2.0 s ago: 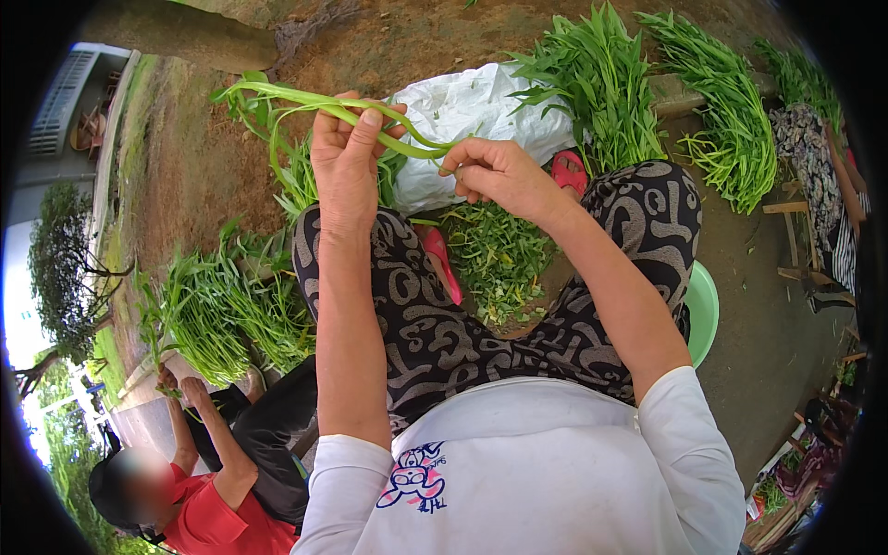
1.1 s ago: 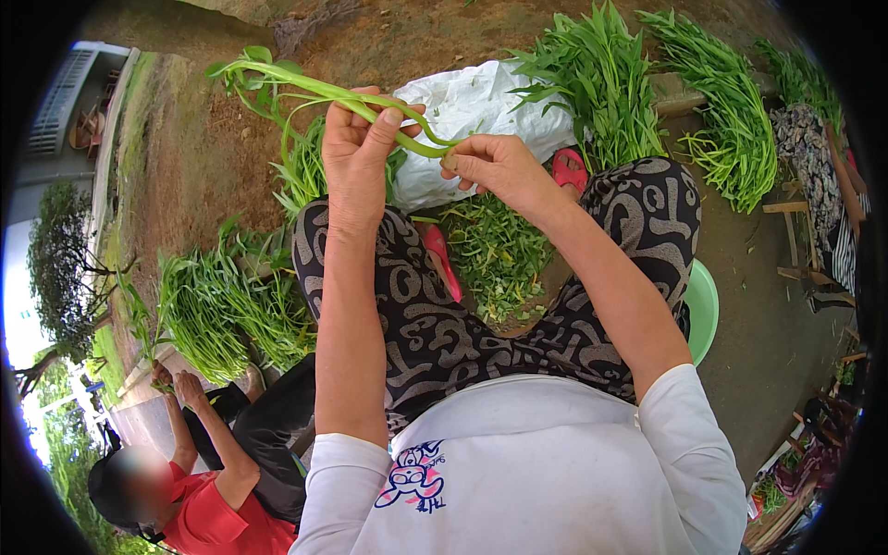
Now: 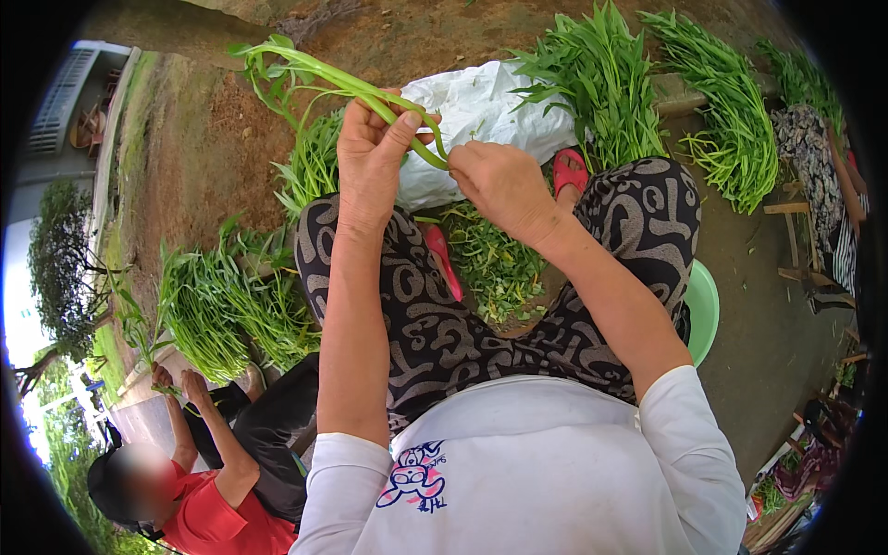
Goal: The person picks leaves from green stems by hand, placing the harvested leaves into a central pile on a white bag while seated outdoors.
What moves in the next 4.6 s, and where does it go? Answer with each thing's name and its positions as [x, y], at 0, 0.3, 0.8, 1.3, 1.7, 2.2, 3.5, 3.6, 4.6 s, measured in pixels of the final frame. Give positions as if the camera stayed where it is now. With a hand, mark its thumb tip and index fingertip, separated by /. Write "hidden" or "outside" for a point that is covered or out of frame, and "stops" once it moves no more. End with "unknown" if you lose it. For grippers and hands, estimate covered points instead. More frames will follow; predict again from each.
long water spinach stems with few leaves: [358, 89] [364, 87] [372, 81] [390, 61] [451, 57] [426, 64] [369, 70] [369, 71] [408, 60]
left hand: [412, 111]/[402, 96] [422, 117]/[413, 101] [403, 110]/[423, 91] [419, 118]/[431, 117] [463, 132]/[466, 134] [445, 126]/[448, 130] [401, 117]/[405, 124] [401, 117]/[405, 124] [428, 123]/[429, 127]
right hand: [461, 174]/[466, 164] [452, 183]/[457, 155] [450, 190]/[456, 172] [463, 156]/[459, 145] [468, 134]/[473, 126] [514, 100]/[503, 99] [520, 118]/[510, 119] [519, 113]/[507, 112] [544, 93]/[537, 97]

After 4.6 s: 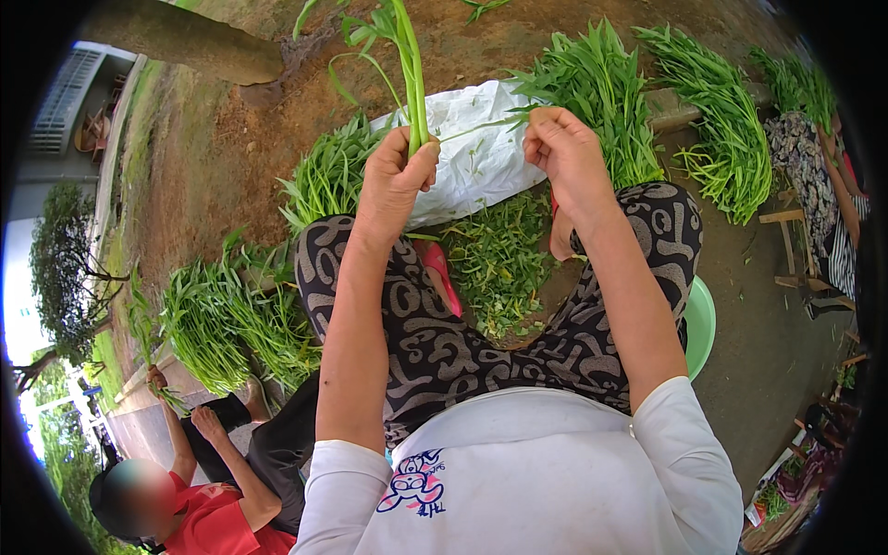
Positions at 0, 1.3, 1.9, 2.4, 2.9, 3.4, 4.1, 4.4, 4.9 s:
long water spinach stems with few leaves: [413, 83] [267, 289] [245, 383] [230, 414] [270, 346] [286, 320] [303, 319] [309, 317] [330, 311]
left hand: [432, 144]/[432, 148] [390, 391]/[381, 386] [375, 429]/[367, 418] [337, 437]/[337, 418] [357, 397]/[361, 389] [372, 391]/[370, 376] [385, 392]/[382, 377] [389, 390]/[387, 377] [397, 403]/[396, 373]
right hand: [541, 115]/[534, 119] [417, 420]/[411, 398] [396, 427]/[405, 417] [420, 399]/[423, 385] [456, 334]/[454, 329] [465, 354]/[458, 333] [512, 297]/[496, 301] [458, 371]/[453, 363] [460, 367]/[462, 357]

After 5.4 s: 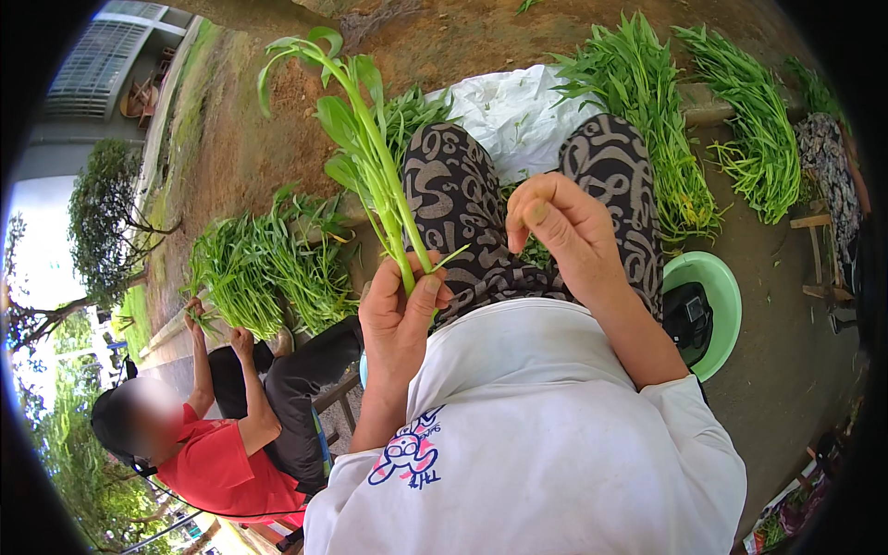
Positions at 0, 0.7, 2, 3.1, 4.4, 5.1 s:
long water spinach stems with few leaves: [387, 187] [395, 189] [407, 181] [416, 181] [428, 176] [441, 177]
left hand: [434, 278]/[432, 258] [437, 280]/[434, 261] [446, 277]/[447, 257] [451, 281]/[452, 263] [445, 278]/[441, 262] [457, 286]/[456, 268]
right hand: [521, 216]/[514, 220] [483, 254]/[481, 250] [483, 261]/[481, 254] [482, 261]/[478, 257] [491, 254]/[490, 242] [475, 279]/[476, 269]

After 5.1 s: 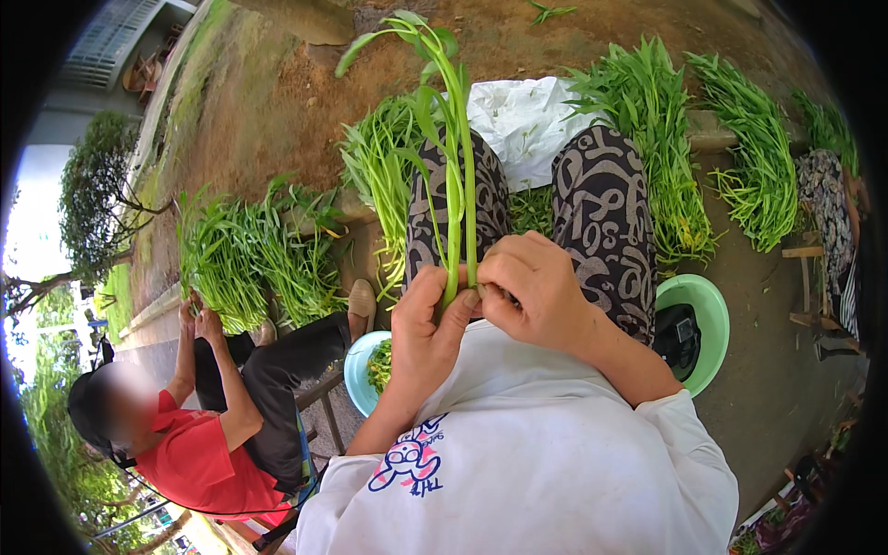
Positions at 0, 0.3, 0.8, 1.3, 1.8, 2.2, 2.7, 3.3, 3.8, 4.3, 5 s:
long water spinach stems with few leaves: [459, 180] [387, 173] [284, 162] [383, 189] hidden hidden hidden hidden hidden hidden hidden
left hand: [465, 294]/[465, 275] [406, 262]/[411, 240] [312, 182]/[316, 178] [399, 216]/[388, 212] [197, 276]/[207, 226] [231, 499]/[206, 443] [242, 504]/[226, 448] [292, 526]/[288, 476] [341, 492]/[357, 429] [370, 519]/[387, 473] [592, 258]/[606, 250]
right hand: [486, 289]/[490, 279] [510, 248]/[506, 249] [541, 230]/[538, 235] [535, 237]/[534, 239] [519, 232]/[525, 236] [515, 240]/[520, 244] [509, 243]/[517, 243] [505, 241]/[511, 242] [502, 244]/[508, 244] [541, 202]/[540, 197] [625, 269]/[639, 263]

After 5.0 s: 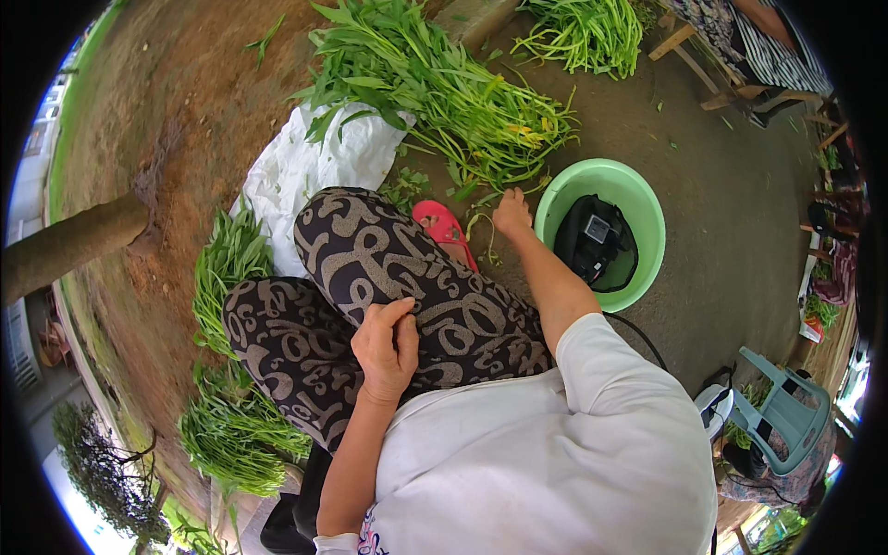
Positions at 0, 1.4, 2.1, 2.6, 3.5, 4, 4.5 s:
bunch of leafy water spinach stems: hidden [440, 136] [441, 138] [438, 147] [456, 55] [209, 59] [205, 264]
left hand: [405, 313]/[407, 301] [408, 319]/[415, 305] [409, 319]/[414, 305] [406, 322]/[411, 308] [415, 313]/[416, 302] [414, 318]/[414, 309] [229, 339]/[230, 309]
right hand: [498, 212]/[508, 194] [457, 162]/[457, 162] [458, 168]/[462, 157] [446, 182]/[455, 164] [432, 64]/[433, 53] [183, 47]/[183, 60] [205, 308]/[199, 283]

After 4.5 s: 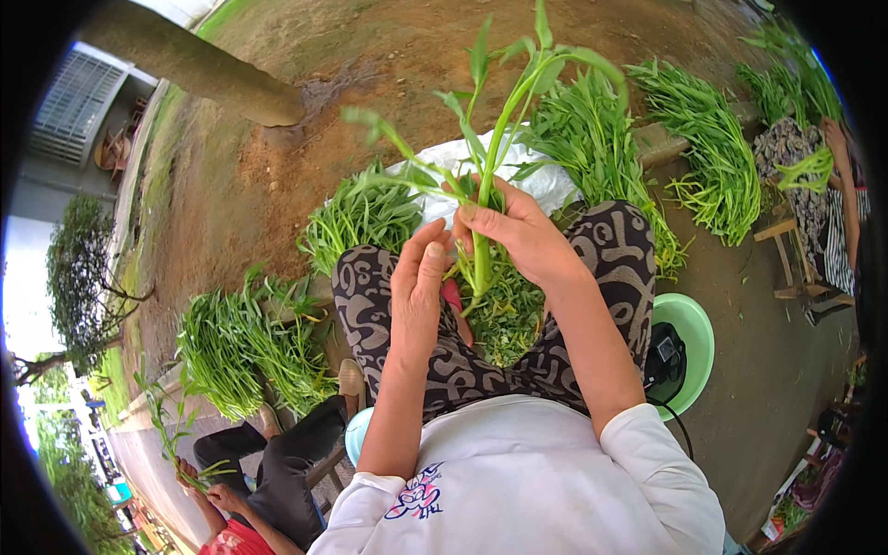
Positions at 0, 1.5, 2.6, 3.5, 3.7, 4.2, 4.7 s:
bunch of leafy water spinach stems: [484, 180] [501, 203] [472, 213] [504, 221] [511, 219] [486, 221] [467, 222]
left hand: [435, 246]/[440, 227] [473, 236]/[477, 225] [476, 235]/[470, 230] [500, 252]/[495, 242] [507, 257]/[504, 248] [459, 231]/[468, 226] [463, 231]/[471, 236]
right hand: [465, 207]/[450, 188] [515, 206]/[499, 206] [489, 250]/[489, 233] [542, 197]/[537, 191] [528, 198]/[516, 193] [497, 219]/[499, 199] [493, 234]/[497, 212]

